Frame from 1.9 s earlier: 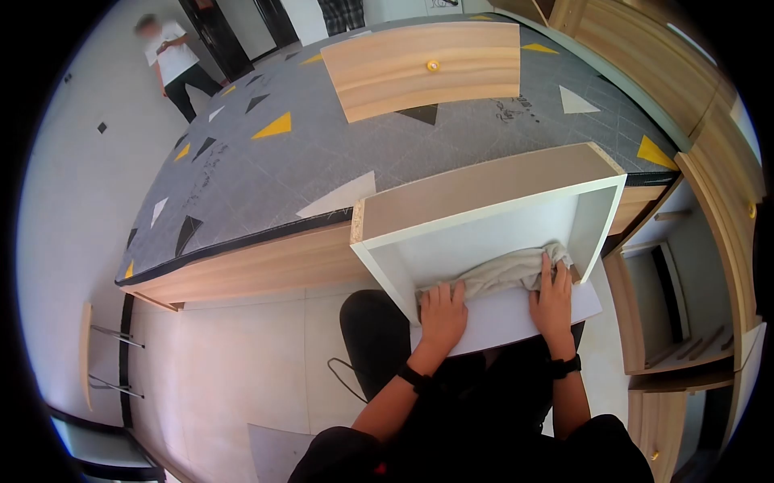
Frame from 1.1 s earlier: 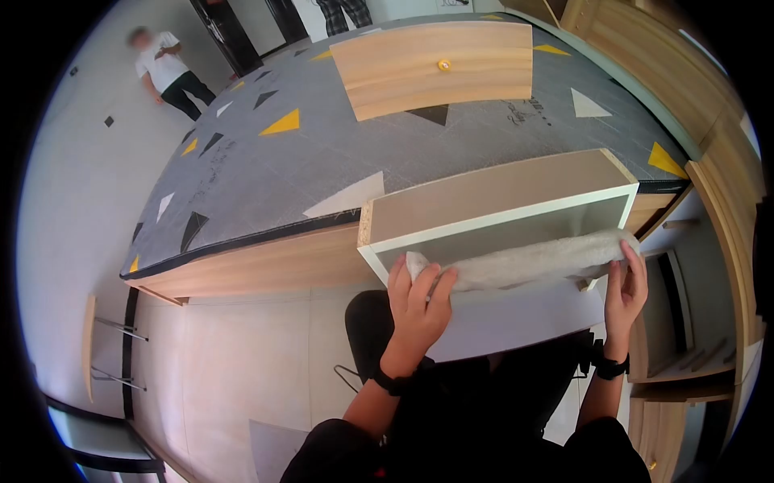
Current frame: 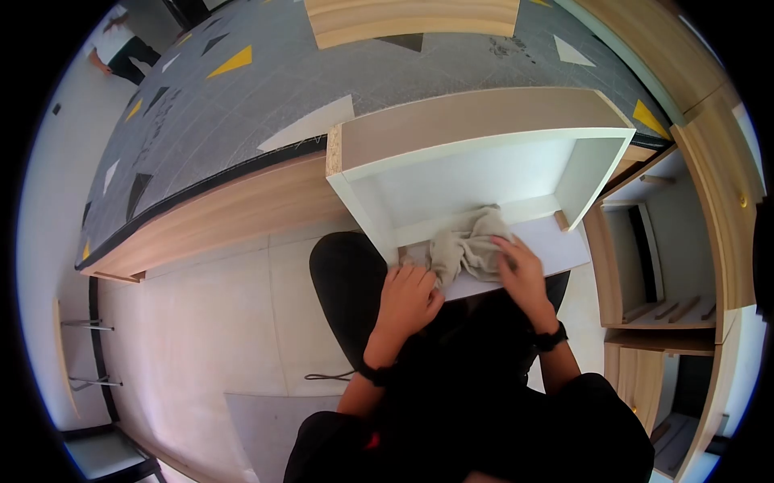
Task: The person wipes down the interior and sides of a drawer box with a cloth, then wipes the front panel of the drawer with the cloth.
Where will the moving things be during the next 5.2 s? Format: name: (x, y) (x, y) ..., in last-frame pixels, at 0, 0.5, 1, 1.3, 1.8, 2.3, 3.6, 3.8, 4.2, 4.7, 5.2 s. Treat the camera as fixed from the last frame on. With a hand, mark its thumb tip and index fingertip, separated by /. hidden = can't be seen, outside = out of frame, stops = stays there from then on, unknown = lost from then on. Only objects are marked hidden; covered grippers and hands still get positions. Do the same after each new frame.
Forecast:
light grey cloth: (463, 248) (466, 198) (449, 169) (444, 223) (520, 257) (516, 216) hidden hidden (587, 50) (504, 42) (517, 72)
white drawer with wooden front and yellow knob: (474, 187) (474, 187) (470, 183) (478, 183) (478, 183) (481, 187) (445, 93) (447, 99) (434, 79) (436, 73) (433, 83)
left hand: (431, 290)/(426, 288) (360, 209)/(349, 163) (373, 190)/(374, 152) (381, 243)/(386, 222) (452, 306)/(446, 288) (394, 251)/(367, 232) (297, 126)/(286, 121) (303, 84)/(293, 90) (265, 112)/(250, 92) (378, 48)/(284, 11) (388, 108)/(332, 70)
right hand: (510, 253)/(506, 235) (542, 174)/(591, 117) (487, 158)/(489, 130) (484, 226)/(489, 207) (587, 235)/(622, 219) (570, 211)/(584, 192) (611, 81)/(595, 81) (568, 78)/(571, 80) (608, 55)/(598, 52) (480, 72)/(472, 37) (488, 129)/(484, 108)

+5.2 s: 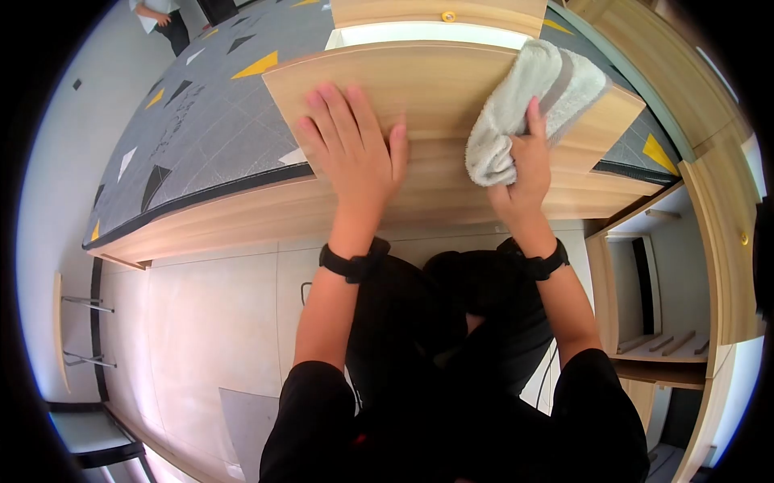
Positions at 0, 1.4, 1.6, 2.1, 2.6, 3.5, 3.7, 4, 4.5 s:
light grey cloth: (530, 106) (446, 221) (486, 179) (485, 182) (455, 234) (450, 79) (458, 77) (477, 140) (463, 204)
left hand: (406, 133)/(356, 94) (427, 208)/(413, 163) (429, 181)/(427, 146) (459, 182)/(473, 158) (411, 208)/(405, 180) (430, 51)/(416, 27) (426, 108)/(424, 73) (429, 184)/(435, 161) (433, 238)/(433, 216)
right hand: (498, 160)/(495, 140) (498, 242)/(492, 220) (547, 195)/(564, 156) (459, 187)/(474, 174) (505, 242)/(497, 219) (458, 42)/(467, 31) (471, 66)/(471, 41) (475, 154)/(479, 140) (459, 220)/(459, 203)

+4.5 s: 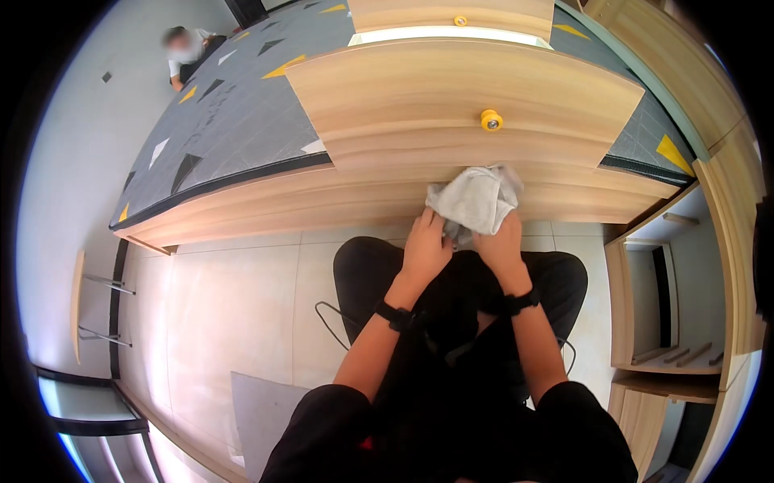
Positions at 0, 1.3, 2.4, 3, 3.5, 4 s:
light grey cloth: (475, 199) (453, 201) (461, 194) (464, 116) (473, 138) (495, 131)
left hand: (447, 232)/(447, 210) (417, 192)/(424, 191) (418, 207)/(418, 200) (454, 144)/(445, 128) (470, 156)/(467, 143) (473, 149)/(472, 140)
right hand: (471, 214)/(471, 198) (476, 190)/(475, 192) (489, 202)/(495, 192) (486, 132)/(496, 121) (490, 168)/(499, 157) (494, 152)/(498, 143)

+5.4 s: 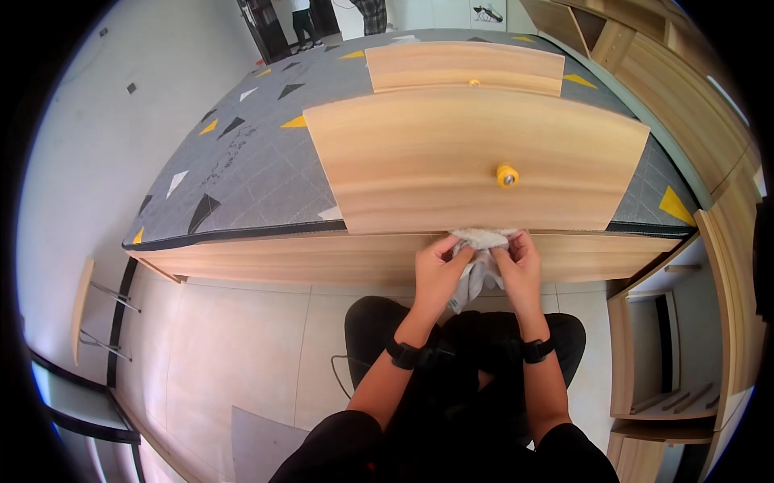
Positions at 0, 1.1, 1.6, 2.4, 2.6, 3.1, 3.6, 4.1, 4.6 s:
light grey cloth: (479, 256) (468, 182) (487, 215) (456, 270) (457, 274) (500, 259) (490, 234) (473, 284) (486, 228)
white drawer with wooden front and yellow knob: (474, 159) (475, 175) stops
left hand: (471, 250)/(473, 235) (500, 215)/(507, 192) (498, 240)/(506, 231) (470, 295)/(475, 278) (477, 303)/(486, 290) (472, 266)/(474, 260) (473, 249)/(478, 236) (455, 295)/(461, 275) (446, 229)/(472, 204)
right hand: (491, 243)/(495, 235) (511, 194)/(503, 169) (514, 228)/(509, 219) (499, 284)/(504, 269) (487, 291)/(485, 288) (530, 267)/(551, 244) (500, 250)/(504, 228) (473, 293)/(493, 289) (517, 234)/(568, 201)

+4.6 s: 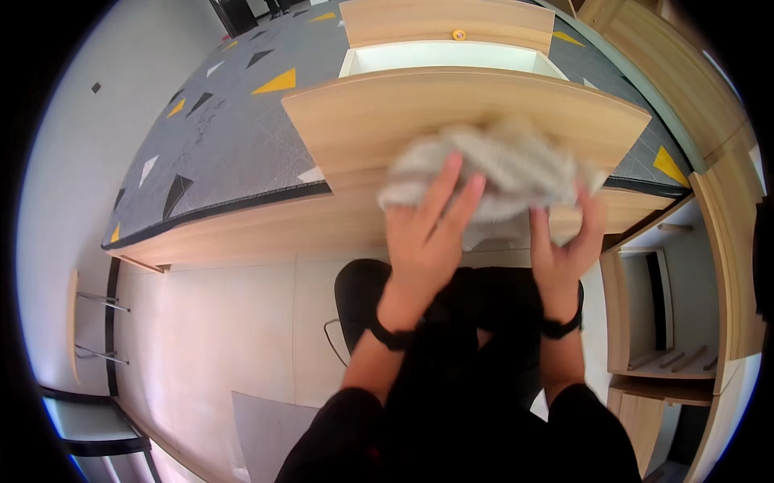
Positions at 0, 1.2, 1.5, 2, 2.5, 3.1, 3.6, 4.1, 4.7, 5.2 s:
light grey cloth: (490, 171) (431, 97) (540, 91) (575, 98) (584, 105) (517, 100) (375, 110) (550, 102) (478, 151) (490, 177)
left hand: (445, 175)/(476, 146) (465, 64)/(454, 41) (598, 94)/(590, 97) (633, 119)/(627, 100) (639, 127)/(638, 105) (516, 76)/(501, 77) (377, 75)/(367, 60) (596, 133)/(600, 87) (467, 188)/(460, 154) (472, 215)/(470, 180)
right hand: (521, 179)/(578, 146) (491, 80)/(494, 53) (606, 102)/(612, 80) (633, 114)/(647, 95) (641, 127)/(652, 109) (528, 68)/(531, 65) (416, 85)/(402, 61) (622, 118)/(620, 96) (453, 171)/(474, 130) (504, 221)/(503, 200)

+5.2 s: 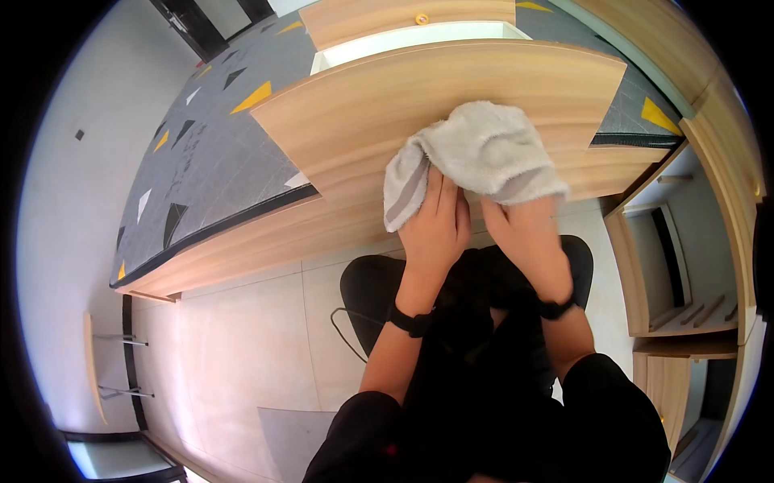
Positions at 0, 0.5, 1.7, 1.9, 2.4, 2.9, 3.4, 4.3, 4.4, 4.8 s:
light grey cloth: (474, 155) (455, 173) (461, 170) (464, 174) (451, 165) (433, 171) (536, 269) (323, 262) (317, 270) (359, 256)
left hand: (464, 197)/(455, 162) (473, 198)/(446, 155) (483, 198)/(443, 157) (488, 193)/(444, 149) (479, 174)/(461, 162) (430, 210)/(423, 174) (554, 310)/(562, 278) (314, 274)/(285, 271) (269, 298)/(241, 301) (284, 268)/(253, 267)
right hand: (495, 197)/(490, 175) (655, 411)/(655, 420) outside (414, 472)/(405, 460) (388, 371)/(386, 356) (484, 222)/(474, 215) (526, 210)/(509, 183) (385, 350)/(384, 310) (362, 360)/(357, 319) (338, 383)/(327, 351)

